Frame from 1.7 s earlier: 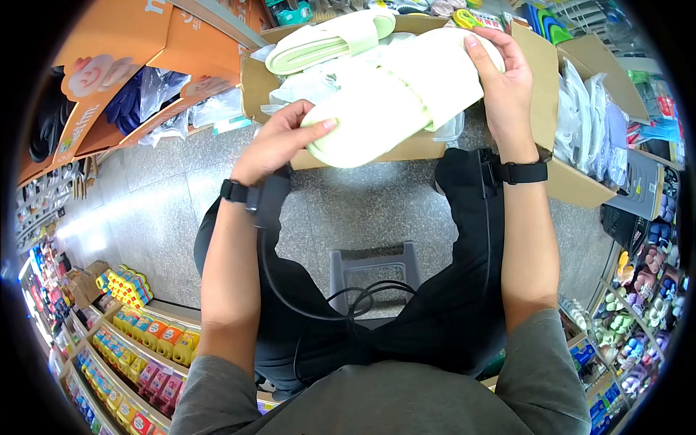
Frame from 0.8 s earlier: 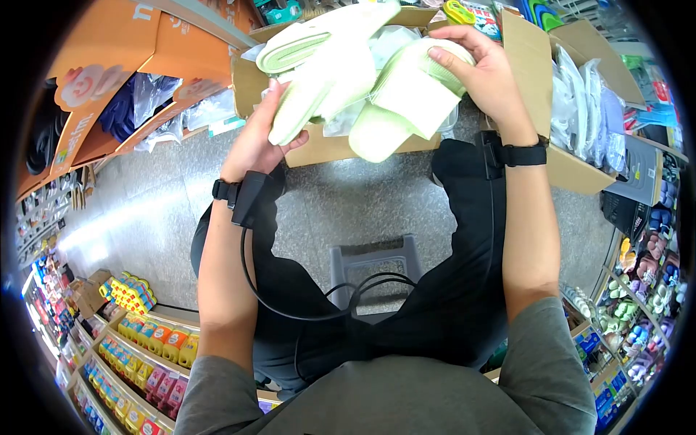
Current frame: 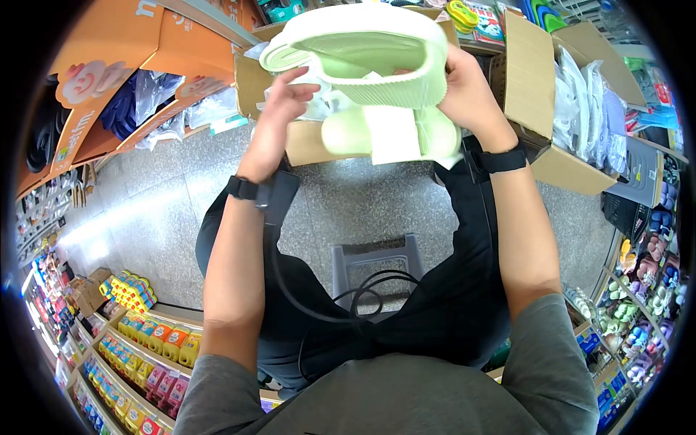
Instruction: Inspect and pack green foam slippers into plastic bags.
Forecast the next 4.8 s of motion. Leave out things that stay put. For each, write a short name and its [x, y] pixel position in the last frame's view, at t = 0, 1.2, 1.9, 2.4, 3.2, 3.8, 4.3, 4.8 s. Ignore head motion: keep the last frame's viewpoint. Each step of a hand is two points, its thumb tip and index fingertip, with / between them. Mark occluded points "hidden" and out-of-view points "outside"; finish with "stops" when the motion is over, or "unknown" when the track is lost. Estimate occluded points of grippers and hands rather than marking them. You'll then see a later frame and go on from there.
light green foam slipper: [364, 52] [321, 71] [297, 45] [306, 49] [289, 51] [267, 53] [277, 55] [275, 51]
light green foam slipper: [391, 133] [436, 34] [394, 104] [381, 114] [354, 97] [348, 100] [336, 97] [336, 114]
left hand: [304, 97]/[303, 70] [324, 92]/[317, 78] [300, 83]/[283, 88] [286, 86]/[268, 80] [273, 80]/[248, 80] [272, 78]/[239, 80] stops
right hand: [401, 83]/[399, 54] [450, 49]/[454, 37] [411, 90]/[403, 68] [401, 116]/[393, 90] [432, 72]/[428, 84] [408, 71]/[406, 57] [384, 100]/[388, 109] [372, 122]/[386, 117]

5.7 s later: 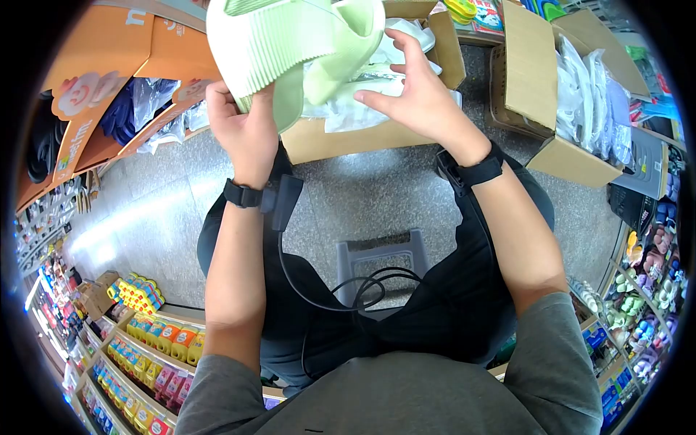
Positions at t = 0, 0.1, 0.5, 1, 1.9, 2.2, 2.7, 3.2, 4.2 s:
light green foam slipper: [272, 52] [292, 54] [319, 59] [313, 59] [273, 70] [264, 70] [272, 79] [282, 90] [306, 99]
light green foam slipper: [346, 52] [351, 74] [363, 126] [364, 135] [423, 71] [416, 76] [423, 89] [422, 95] [433, 108]
left hand: [266, 76]/[248, 84] [281, 82]/[259, 84] [301, 89]/[280, 78] [298, 86]/[279, 76] [266, 87]/[255, 87] [256, 80]/[252, 79] [262, 84]/[263, 85] [274, 88]/[278, 87] [288, 92]/[289, 87]
right hand: [362, 94]/[387, 35] [358, 98]/[382, 31] [372, 142]/[356, 75] [375, 124]/[348, 93] [438, 73]/[443, 30] [429, 77]/[437, 36] [431, 87]/[443, 46] [422, 92]/[431, 49] [413, 97]/[422, 46]

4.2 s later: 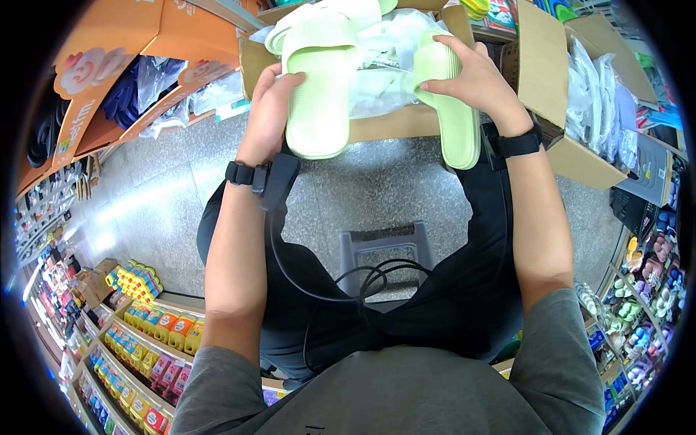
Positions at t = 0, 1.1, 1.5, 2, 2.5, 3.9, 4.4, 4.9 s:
light green foam slipper: [320, 82] [335, 104] [342, 102] [353, 106] [352, 105] [316, 86] [326, 92] [321, 76]
light green foam slipper: [448, 98] [443, 100] [448, 119] [449, 127] [397, 121] [447, 146] [450, 115] [454, 84]
left hand: [302, 74]/[302, 68] [318, 97]/[335, 97] [323, 95]/[343, 94] [346, 89]/[359, 96] [347, 89]/[353, 86] [309, 71]/[327, 77] [315, 78]/[330, 84] [301, 76]/[317, 76]
right hand: [429, 86]/[439, 36] [425, 91]/[426, 45] [428, 108]/[434, 67] [421, 120]/[439, 76] [399, 120]/[417, 79] [445, 79]/[426, 93] [445, 82]/[434, 88] [447, 82]/[429, 99]

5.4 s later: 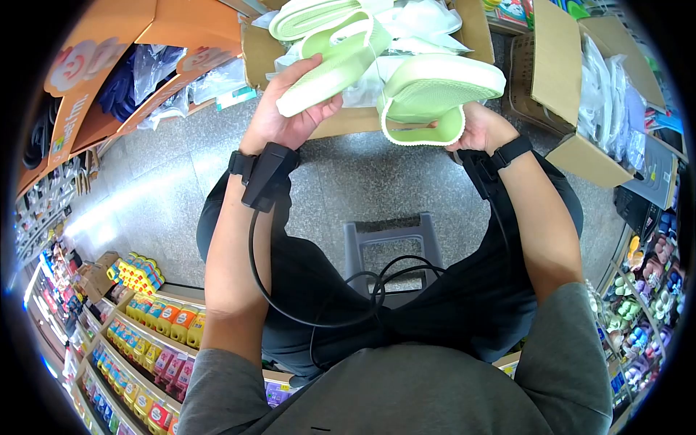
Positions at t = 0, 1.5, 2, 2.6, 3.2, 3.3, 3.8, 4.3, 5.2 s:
light green foam slipper: [337, 63] [269, 55] [270, 29] [311, 60] [303, 74] [297, 77] [305, 82] [362, 117] [331, 83]
light green foam slipper: [437, 96] [367, 69] [371, 52] [381, 50] [375, 71] [375, 75] [337, 98] [371, 140] [345, 92]
left hand: [309, 58]/[329, 59] [281, 56]/[287, 52] [322, 61]/[325, 40] [212, 42]/[266, 29] [213, 61]/[260, 40] [213, 62]/[258, 39] [254, 41]/[297, 28] [335, 68]/[351, 51] [316, 45]/[259, 53]
right hand: [437, 87]/[422, 110] [421, 82]/[405, 89] [422, 74]/[414, 69] [429, 76]/[435, 54] [417, 105]/[424, 60] [415, 105]/[420, 60] [392, 169]/[368, 86] [397, 84]/[380, 91] [382, 135]/[388, 106]

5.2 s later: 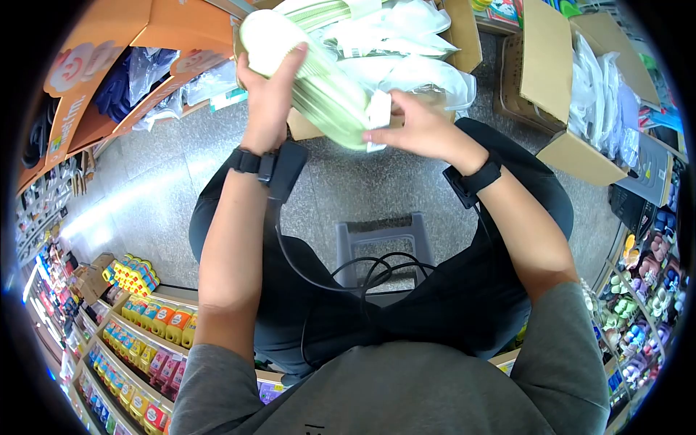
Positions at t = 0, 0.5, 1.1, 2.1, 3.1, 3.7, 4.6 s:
light green foam slipper: [304, 82] [310, 76] hidden [410, 138] [341, 182] [346, 212] [346, 212]
light green foam slipper: [332, 92] [352, 75] hidden [458, 102] [366, 177] [367, 208] [367, 208]
left hand: [302, 47]/[249, 55] [244, 40]/[280, 30] [246, 61]/[256, 44] [282, 103]/[274, 102] [301, 105]/[309, 94] [218, 99]/[222, 86] [227, 91]/[233, 78]
right hand: [368, 134]/[374, 105] [393, 84]/[396, 49] [450, 68]/[428, 36] [492, 84]/[496, 77] [381, 179]/[387, 174] [353, 136]/[353, 123] [368, 179]/[350, 143]

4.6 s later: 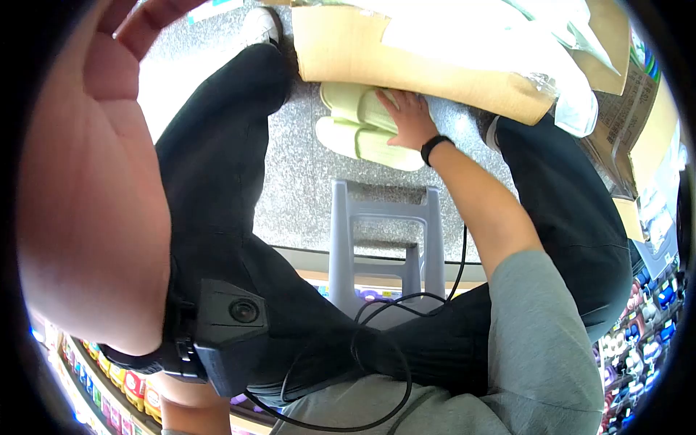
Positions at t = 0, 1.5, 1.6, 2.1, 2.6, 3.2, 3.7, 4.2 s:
nested pair of green slippers: [364, 105] [367, 156] stops

